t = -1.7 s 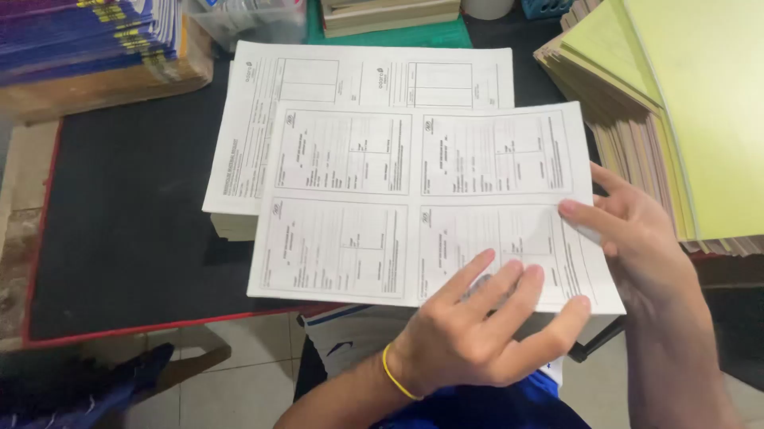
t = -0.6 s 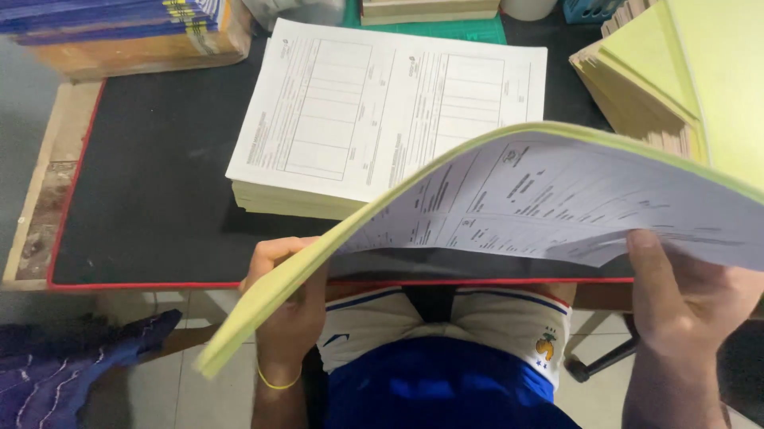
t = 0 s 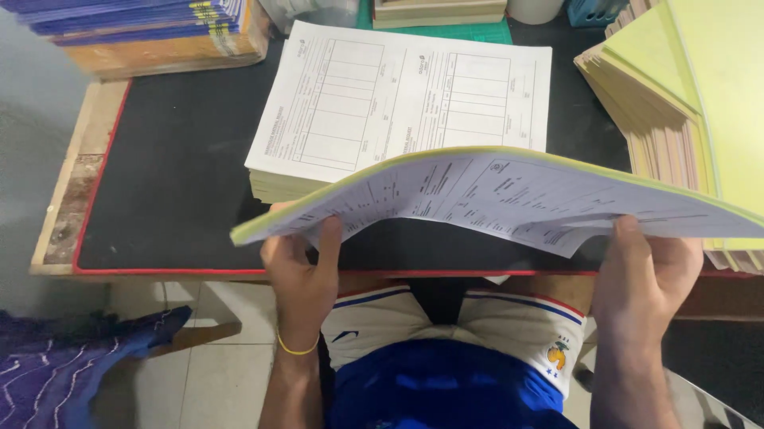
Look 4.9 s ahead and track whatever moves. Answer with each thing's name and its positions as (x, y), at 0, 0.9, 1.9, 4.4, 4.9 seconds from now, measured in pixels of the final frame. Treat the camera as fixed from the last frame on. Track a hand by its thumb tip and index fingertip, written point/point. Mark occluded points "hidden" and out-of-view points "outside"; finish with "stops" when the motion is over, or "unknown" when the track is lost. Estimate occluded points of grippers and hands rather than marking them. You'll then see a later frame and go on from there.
bundle of printed forms with yellow back: (483, 197) (569, 205) outside (664, 386) (478, 183)
left hand: (334, 220)/(323, 201) (523, 178)/(553, 192) outside (499, 334)/(463, 331) (348, 227)/(273, 194)
right hand: (621, 221)/(624, 196) (634, 210)/(623, 202) outside unknown

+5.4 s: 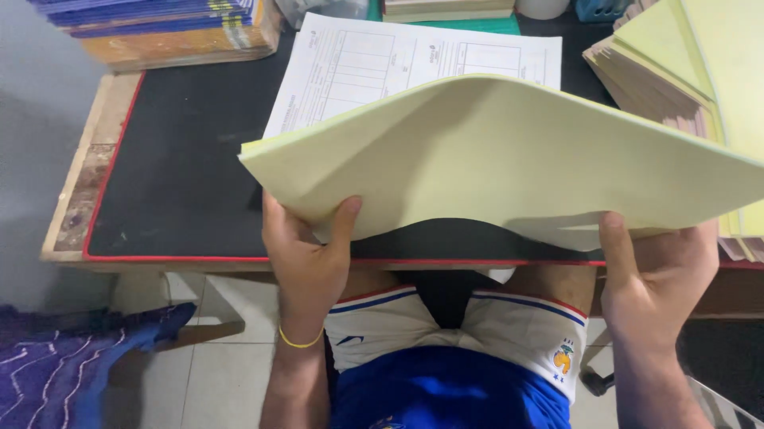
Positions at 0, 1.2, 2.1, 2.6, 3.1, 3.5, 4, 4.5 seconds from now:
bundle of printed forms with yellow back: (477, 161) (514, 172) outside outside outside outside outside outside
left hand: (356, 200)/(295, 154) (354, 198)/(323, 170) outside outside (755, 1)/outside (744, 0)/outside outside (685, 53)/outside
right hand: (610, 213)/(659, 178) (665, 213)/(672, 189) outside outside outside outside outside outside

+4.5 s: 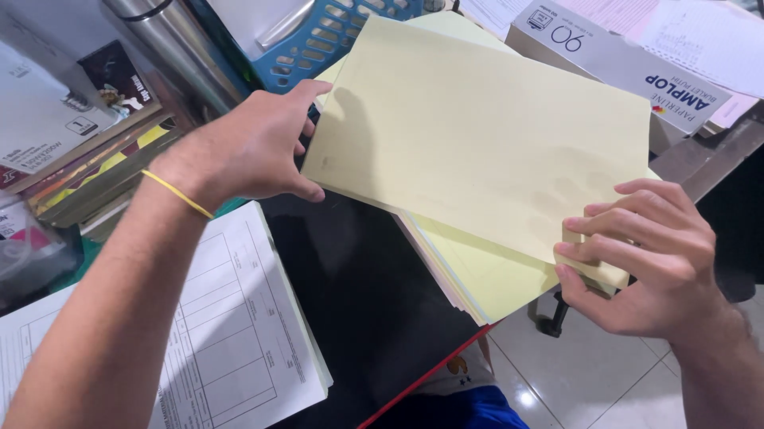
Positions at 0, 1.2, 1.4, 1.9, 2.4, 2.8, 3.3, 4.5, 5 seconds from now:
bundle of printed forms with yellow back: (477, 149) (219, 323) stops
stack of white table-printed forms with yellow and green sheets: (185, 346) (185, 346) (185, 346) (185, 346) (185, 346) (185, 346) (185, 346) (154, 351) (162, 343)
left hand: (324, 205)/(332, 90) outside outside outside outside outside outside/(202, 424) outside/(92, 428) outside
right hand: (560, 251)/(570, 260) (421, 361)/(415, 319) outside/(259, 392) outside/(252, 362) outside/(252, 365) (278, 413)/(264, 356) (273, 347)/(267, 340) (262, 381)/(257, 319) (257, 381)/(255, 295)

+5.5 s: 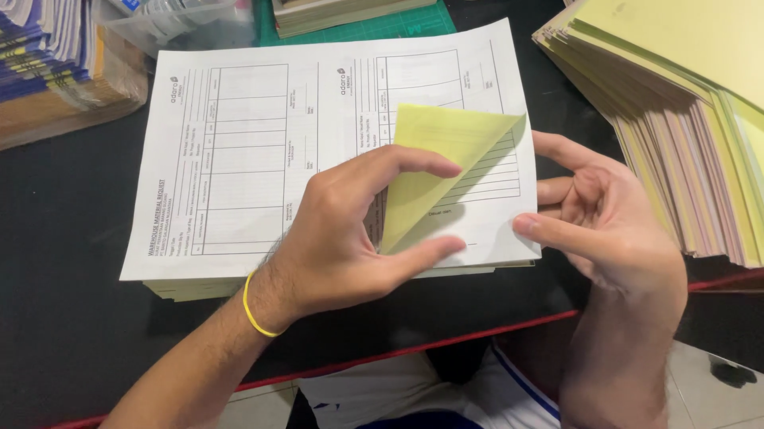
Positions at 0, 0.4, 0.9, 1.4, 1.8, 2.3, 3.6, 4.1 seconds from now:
left hand: (458, 246)/(450, 175) (425, 196)/(446, 166) (442, 254)/(447, 183) (436, 201)/(387, 215) (432, 204)/(449, 158) (431, 204)/(442, 133) (440, 216)/(462, 158) (444, 202)/(412, 215)
right hand: (522, 227)/(506, 138) (529, 218)/(512, 140) (520, 217)/(510, 146) (526, 219)/(537, 117) (505, 212)/(532, 137) (507, 210)/(521, 142) (514, 203)/(525, 145) (526, 190)/(501, 187)

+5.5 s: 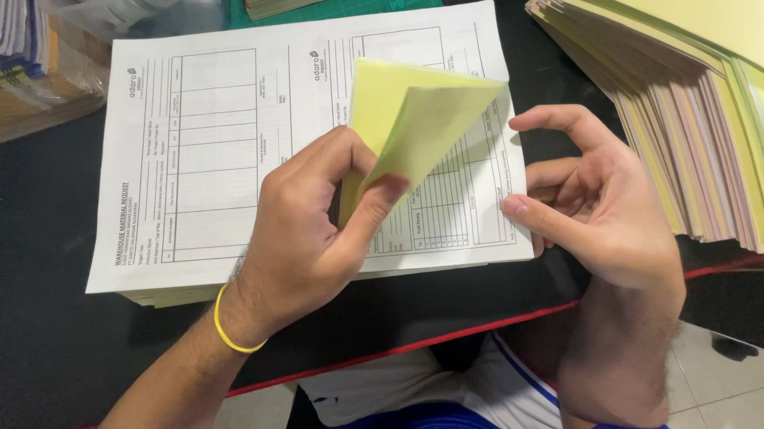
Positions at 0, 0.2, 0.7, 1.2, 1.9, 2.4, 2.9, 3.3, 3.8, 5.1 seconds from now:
left hand: (401, 177)/(367, 203) (404, 180)/(347, 200) (425, 234)/(437, 163) (428, 215)/(399, 195) (412, 185)/(348, 200) (449, 232)/(445, 151) (418, 179)/(401, 188) (414, 172)/(369, 184) (458, 253)/(422, 133) (378, 167)/(399, 134)
right hand: (504, 204)/(510, 133) (502, 203)/(509, 135) (492, 198)/(526, 121) (530, 164)/(489, 180) (506, 193)/(522, 144) (502, 182)/(526, 116) (524, 180)/(494, 169) (513, 188)/(506, 153) (509, 176)/(501, 144) (508, 198)/(501, 146)

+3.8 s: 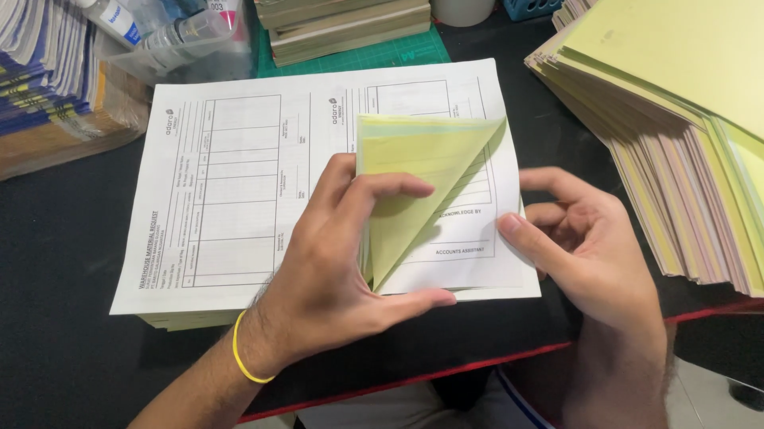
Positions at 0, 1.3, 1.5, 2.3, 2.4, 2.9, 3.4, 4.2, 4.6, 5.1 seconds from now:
left hand: (454, 297)/(422, 187) (382, 215)/(402, 189) (446, 279)/(431, 200) (429, 240)/(427, 228) (432, 239)/(431, 224) (418, 230)/(406, 226) (427, 239)/(396, 235) (417, 259)/(434, 217) (450, 293)/(438, 224) (456, 286)/(442, 226)
right hand: (503, 223)/(497, 192) (503, 244)/(496, 195) (498, 241)/(508, 184) (545, 204)/(493, 233) (528, 213)/(498, 241) (537, 206)/(489, 226) (500, 224)/(484, 223) (505, 233)/(520, 181) (503, 232)/(509, 257) (495, 246)/(520, 263)

